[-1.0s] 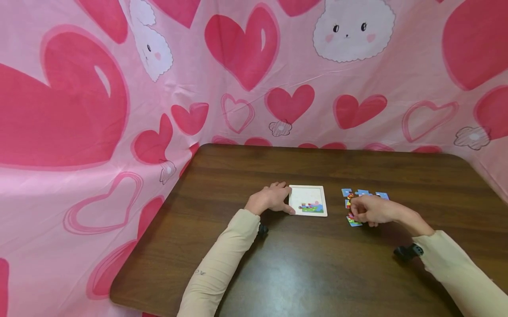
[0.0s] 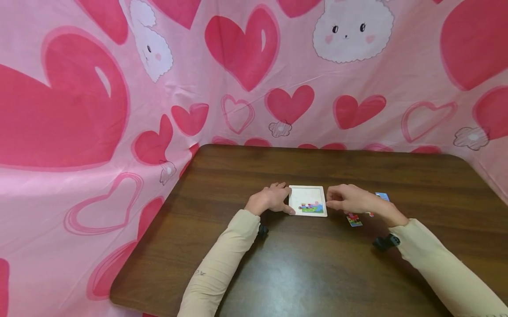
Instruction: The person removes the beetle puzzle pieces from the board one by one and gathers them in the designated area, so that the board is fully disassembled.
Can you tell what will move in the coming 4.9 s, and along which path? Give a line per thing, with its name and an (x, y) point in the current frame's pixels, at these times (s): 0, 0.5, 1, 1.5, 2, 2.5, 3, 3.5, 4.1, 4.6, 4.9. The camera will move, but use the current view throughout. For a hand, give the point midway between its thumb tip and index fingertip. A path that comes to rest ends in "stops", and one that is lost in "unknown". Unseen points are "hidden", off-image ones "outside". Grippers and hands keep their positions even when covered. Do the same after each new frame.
green and purple edge puzzle piece: (307, 208) (307, 208) (307, 208) (305, 208) (305, 208) (305, 207) (310, 205) (321, 207) (338, 209) (349, 212) (353, 213)
right hand: (331, 208) (318, 205) (312, 209) (311, 211) (311, 210) (311, 210) (315, 207) (330, 209) (342, 212) (351, 213) (356, 214)

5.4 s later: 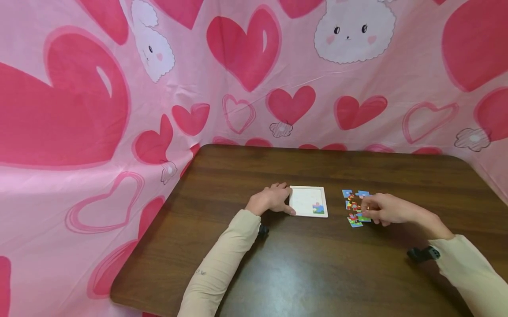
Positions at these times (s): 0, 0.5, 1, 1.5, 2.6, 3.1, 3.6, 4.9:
green and purple edge puzzle piece: (364, 217) (370, 221) (374, 224) stops
right hand: (367, 218) (375, 222) (379, 225) (373, 221) (336, 208) (327, 209) (322, 212) (324, 207)

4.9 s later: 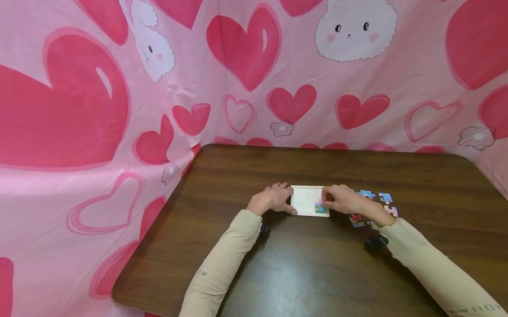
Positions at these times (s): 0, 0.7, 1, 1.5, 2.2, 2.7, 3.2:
blue and pink corner puzzle piece: (320, 208) (338, 208) (347, 209) (361, 211) (383, 221) (392, 225) (397, 228)
right hand: (325, 206) (343, 207) (353, 208) (365, 210) (385, 217) (392, 221) (399, 225)

